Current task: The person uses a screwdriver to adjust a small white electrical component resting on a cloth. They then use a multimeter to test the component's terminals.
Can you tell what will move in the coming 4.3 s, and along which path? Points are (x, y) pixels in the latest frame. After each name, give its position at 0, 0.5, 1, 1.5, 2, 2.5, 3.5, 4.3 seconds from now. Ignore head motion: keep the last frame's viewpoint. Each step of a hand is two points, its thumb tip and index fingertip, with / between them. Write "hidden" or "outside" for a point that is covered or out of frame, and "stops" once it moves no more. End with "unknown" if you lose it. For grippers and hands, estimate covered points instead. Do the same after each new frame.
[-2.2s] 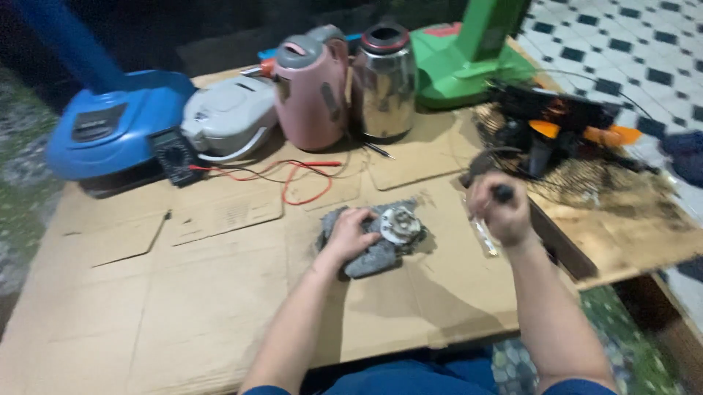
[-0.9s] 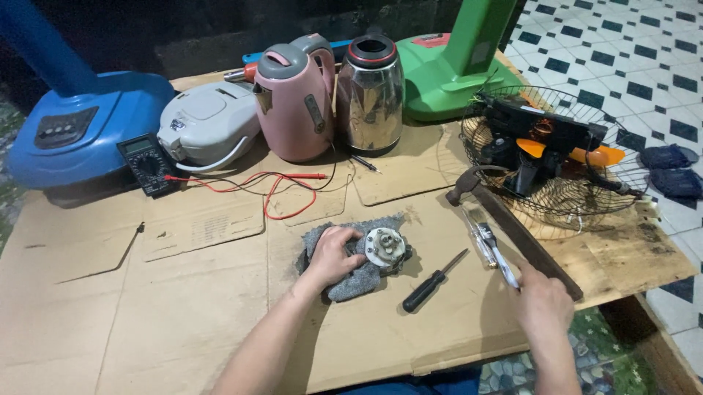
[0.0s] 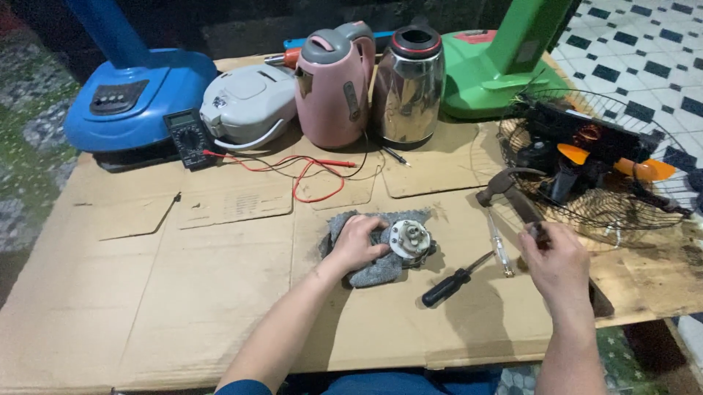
small paintbrush: (539, 234) (469, 233) (467, 230) (452, 221) (443, 206) (442, 207) (418, 218) (420, 243)
right hand: (525, 235)/(533, 231) (461, 226)/(467, 231) (464, 228)/(464, 213) (440, 220)/(447, 213) (434, 202)/(441, 202) (431, 206)/(437, 203) (402, 216)/(403, 215) (396, 243)/(398, 244)

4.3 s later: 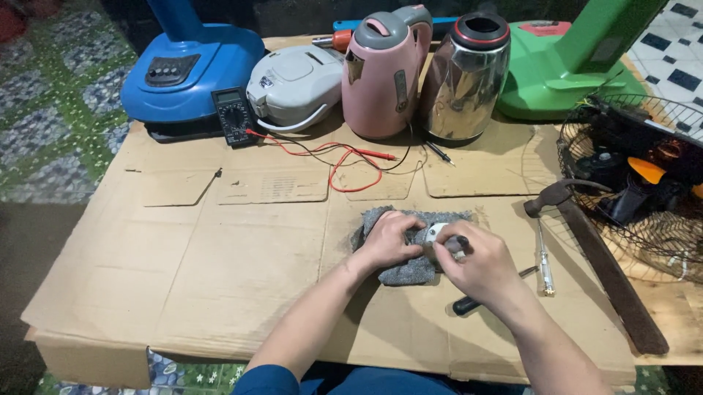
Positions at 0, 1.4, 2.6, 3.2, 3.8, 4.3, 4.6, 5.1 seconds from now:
small paintbrush: (461, 245) (492, 271) (500, 248) (480, 224) (467, 223) (452, 264) (490, 270) (482, 241)
round white electrical component: (439, 238) (445, 243) (445, 247) (449, 249) (447, 252) (446, 242) (452, 248) (455, 247)
right hand: (436, 241)/(438, 242) (482, 265)/(486, 265) (488, 241)/(493, 245) (466, 221)/(471, 223) (454, 220)/(457, 222) (434, 260)/(438, 263) (468, 267)/(468, 269) (469, 242)/(471, 240)

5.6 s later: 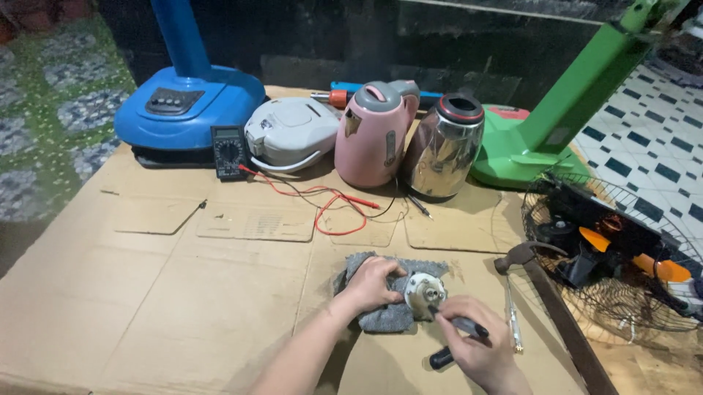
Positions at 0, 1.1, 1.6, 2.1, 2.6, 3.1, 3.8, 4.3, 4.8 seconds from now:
black-handled screwdriver: (444, 357) (444, 357) (444, 357) (444, 357) (444, 357) (444, 357) (492, 307) (471, 318) (471, 318)
small paintbrush: (451, 318) (512, 322) (474, 334) (481, 310) (535, 337) (504, 302) stops
clear-handled tester screwdriver: (513, 319) (513, 319) (513, 319) (513, 319) (513, 319) (513, 319) (513, 319) (506, 334) (503, 339)
round white electrical component: (425, 293) (424, 290) (422, 288) (422, 296) (418, 287) (414, 284) (419, 283) stops
left hand: (402, 300)/(404, 276) (400, 294)/(403, 273) (398, 294)/(399, 274) (396, 303)/(399, 276) (395, 294)/(400, 271) (389, 291)/(394, 268) (394, 290)/(398, 267) stops
right hand: (438, 319)/(439, 318) (504, 311)/(507, 316) (463, 328)/(466, 330) (463, 302)/(467, 309) (535, 358)/(521, 349) (550, 359)/(545, 354) (466, 336)/(469, 322) (507, 354)/(514, 346) (539, 292)/(564, 280)

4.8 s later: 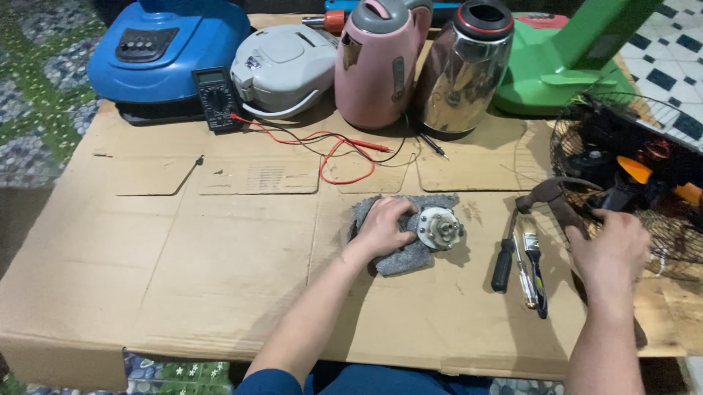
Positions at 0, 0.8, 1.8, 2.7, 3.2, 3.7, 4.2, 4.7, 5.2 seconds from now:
red multimeter probe: (370, 145) (362, 146) (437, 195) stops
right hand: (568, 228)/(598, 214) (366, 148)/(370, 146) (426, 210)/(428, 199) (421, 219)/(423, 208) stops

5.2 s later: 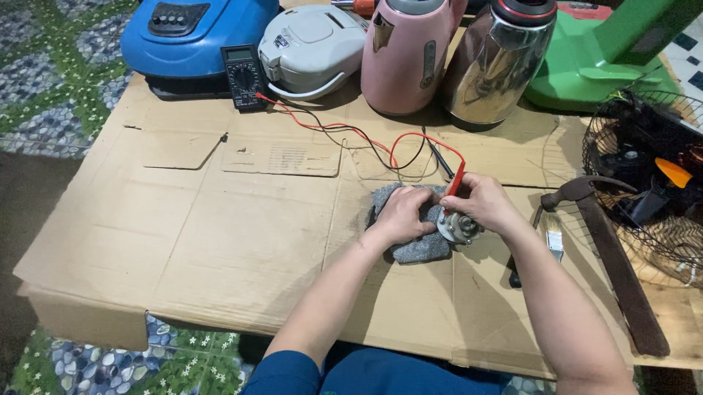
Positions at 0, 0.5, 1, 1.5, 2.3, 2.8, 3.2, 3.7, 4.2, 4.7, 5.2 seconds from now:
red multimeter probe: (455, 185) (465, 179) (461, 186) (462, 180) (462, 181) (462, 183) (474, 193) (465, 187) (458, 190) (459, 194) (476, 184)
right hand: (442, 206)/(444, 197) (449, 194)/(454, 186) (447, 200)/(450, 195) (454, 198)/(455, 192) (449, 199)/(450, 194) (453, 199)/(454, 195) (456, 215)/(455, 208) (452, 213)/(452, 205) (445, 215)/(448, 204) (445, 220)/(447, 210) (457, 203)/(458, 198)

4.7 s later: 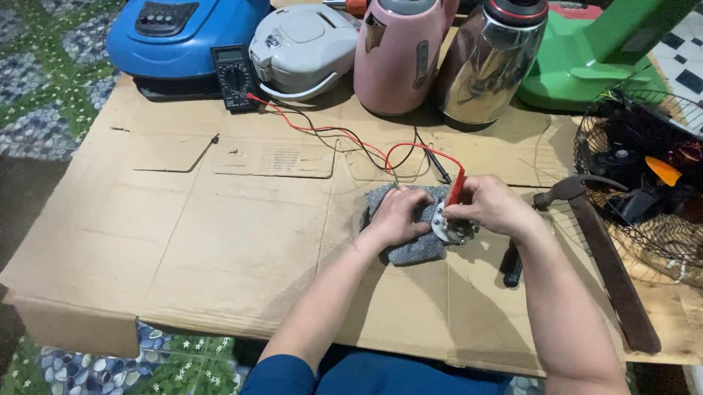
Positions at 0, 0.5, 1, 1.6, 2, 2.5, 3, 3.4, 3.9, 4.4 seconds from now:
red multimeter probe: (455, 192) (472, 182) (483, 176) (478, 168) (478, 165) (483, 167) (507, 167) (500, 178) stops
right hand: (442, 218)/(443, 209) (453, 201)/(454, 196) (459, 189)/(465, 182) (459, 180)/(465, 176) (460, 177)/(466, 172) (461, 182)/(469, 176) (482, 172)/(489, 170) (478, 186)/(486, 181) stops

